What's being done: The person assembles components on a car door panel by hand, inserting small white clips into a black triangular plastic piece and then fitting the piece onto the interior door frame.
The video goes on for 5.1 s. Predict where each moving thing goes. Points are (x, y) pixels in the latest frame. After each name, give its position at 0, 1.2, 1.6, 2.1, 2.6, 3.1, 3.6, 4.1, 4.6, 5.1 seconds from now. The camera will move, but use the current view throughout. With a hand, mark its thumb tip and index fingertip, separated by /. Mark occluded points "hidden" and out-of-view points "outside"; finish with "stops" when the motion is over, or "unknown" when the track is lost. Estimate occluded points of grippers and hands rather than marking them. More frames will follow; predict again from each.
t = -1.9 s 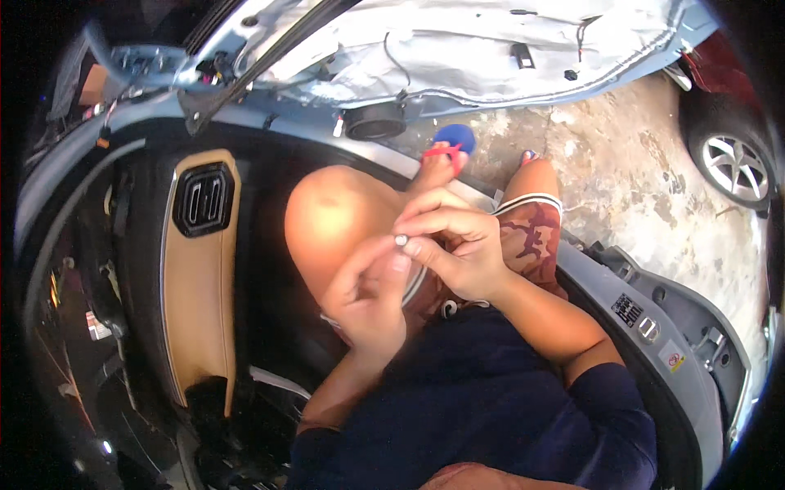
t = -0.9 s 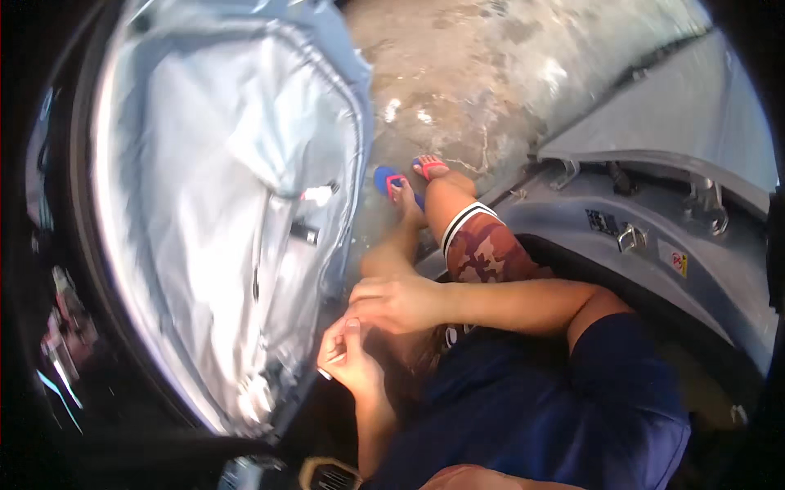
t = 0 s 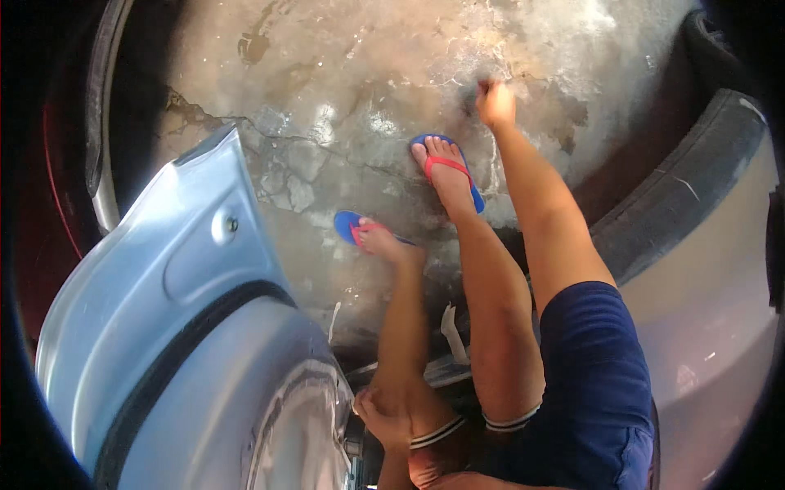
small white plastic clip: hidden hidden hidden (471, 153) (480, 138) (445, 109) hidden hidden hidden (407, 219)
left hand: (403, 395)/(376, 391) (404, 395)/(376, 391) (404, 395)/(378, 389) (421, 388)/(398, 383) (421, 382)/(400, 376) (417, 384)/(397, 378) (417, 392)/(392, 382) (411, 385)/(388, 380) (415, 381)/(395, 380) (406, 406)/(392, 400)
right hand: (481, 89)/(479, 84) (483, 75)/(485, 73) (476, 82)/(480, 78) (478, 161)/(479, 156) (495, 141)/(476, 135) (444, 109)/(436, 102) (478, 97)/(482, 89) (487, 73)/(488, 69) (480, 74)/(485, 68) (416, 225)/(408, 219)

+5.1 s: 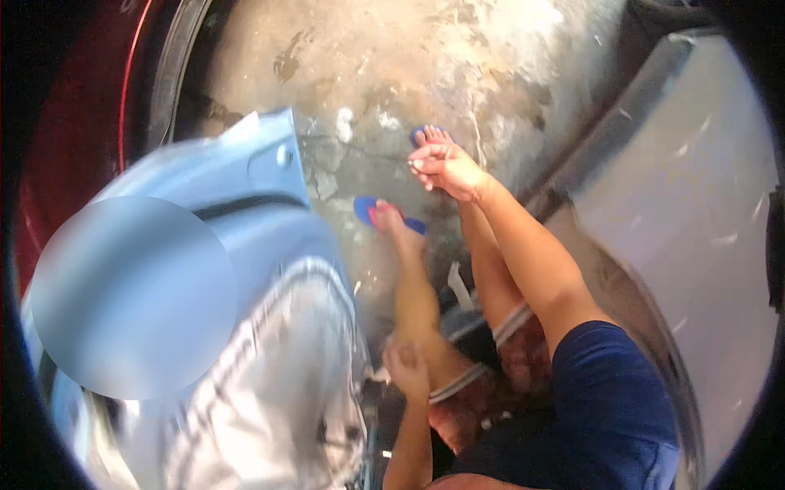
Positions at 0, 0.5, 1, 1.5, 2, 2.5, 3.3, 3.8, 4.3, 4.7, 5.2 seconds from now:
small white plastic clip: (411, 163) outside outside outside outside outside outside outside stops
left hand: (417, 349)/(404, 345) outside outside outside outside outside outside outside outside outside outside
right hand: (417, 165)/(412, 164) outside outside outside outside outside outside outside stops

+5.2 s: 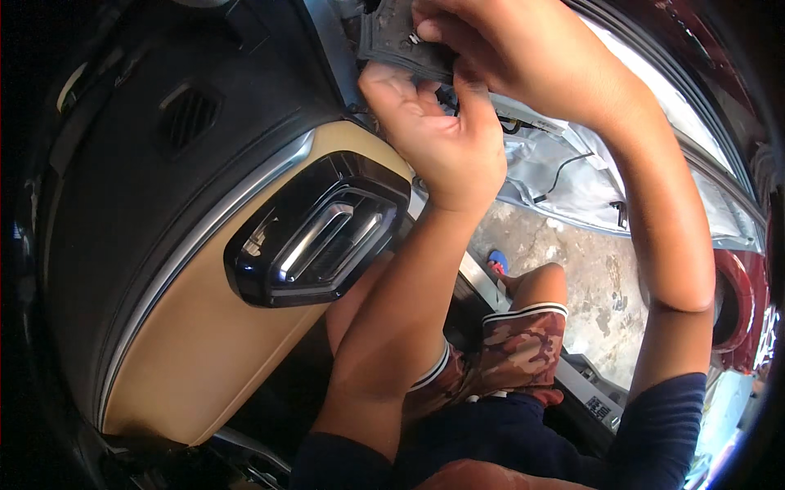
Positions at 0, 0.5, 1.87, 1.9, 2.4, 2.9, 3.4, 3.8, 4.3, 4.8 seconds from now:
black triangular plastic piece with long trim strip: (395, 37) (399, 42) (397, 37) (398, 37) (399, 40) (397, 45) (377, 35) (393, 27) (393, 31) (396, 45)
left hand: (476, 63)/(408, 45) (481, 66)/(420, 47) (439, 47)/(414, 29) (448, 46)/(411, 27) (465, 54)/(431, 46) (453, 64)/(417, 44) (421, 43)/(405, 24) (437, 57)/(420, 27) (435, 65)/(428, 45) (440, 76)/(421, 43)
right hand: (445, 36)/(458, 23) (464, 41)/(459, 19) (458, 37)/(449, 22) (460, 35)/(450, 19) (439, 19)/(446, 5) (439, 44)/(434, 10) (441, 42)/(439, 9) (455, 29)/(435, 18) (458, 58)/(429, 32) (456, 77)/(442, 53)

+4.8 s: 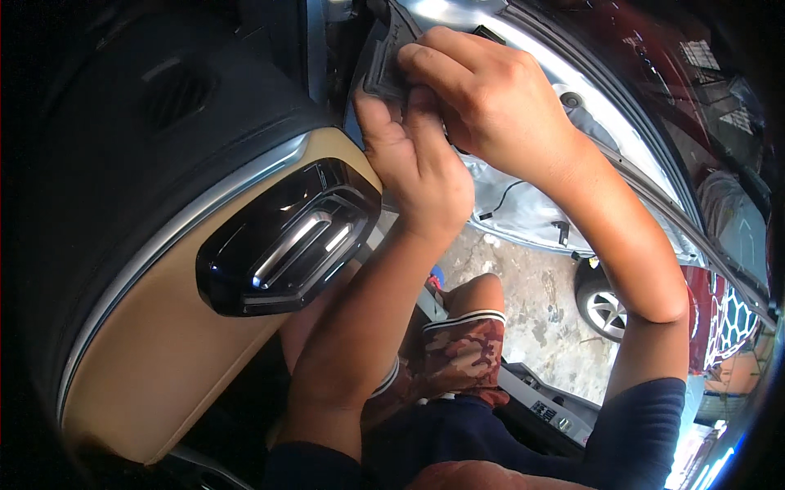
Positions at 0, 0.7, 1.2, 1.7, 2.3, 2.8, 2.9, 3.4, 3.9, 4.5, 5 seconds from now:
small white plastic clip: (406, 59) (408, 56) hidden hidden hidden hidden hidden hidden (411, 57) (422, 42) (449, 48)
black triangular plastic piece with long trim strip: (389, 61) (392, 46) (394, 45) (400, 58) (389, 80) (392, 60) (399, 57) (398, 51) (395, 51) (394, 55) (390, 60)
left hand: (421, 95)/(409, 63) (432, 81)/(422, 52) (437, 88)/(412, 51) (437, 89)/(402, 42) (437, 95)/(391, 62) (429, 80)/(400, 53) (433, 85)/(406, 58) (434, 88)/(401, 50) (433, 87)/(396, 46) (429, 87)/(409, 56) (413, 74)/(420, 66)
right hand: (433, 98)/(427, 76) (438, 56)/(437, 42) (448, 68)/(461, 51) (430, 64)/(458, 55) (413, 93)/(434, 82) (431, 64)/(445, 51) (439, 55)/(438, 51) (441, 78)/(450, 57) (446, 53)/(452, 47) (440, 48)/(461, 52) (478, 56)/(484, 52)

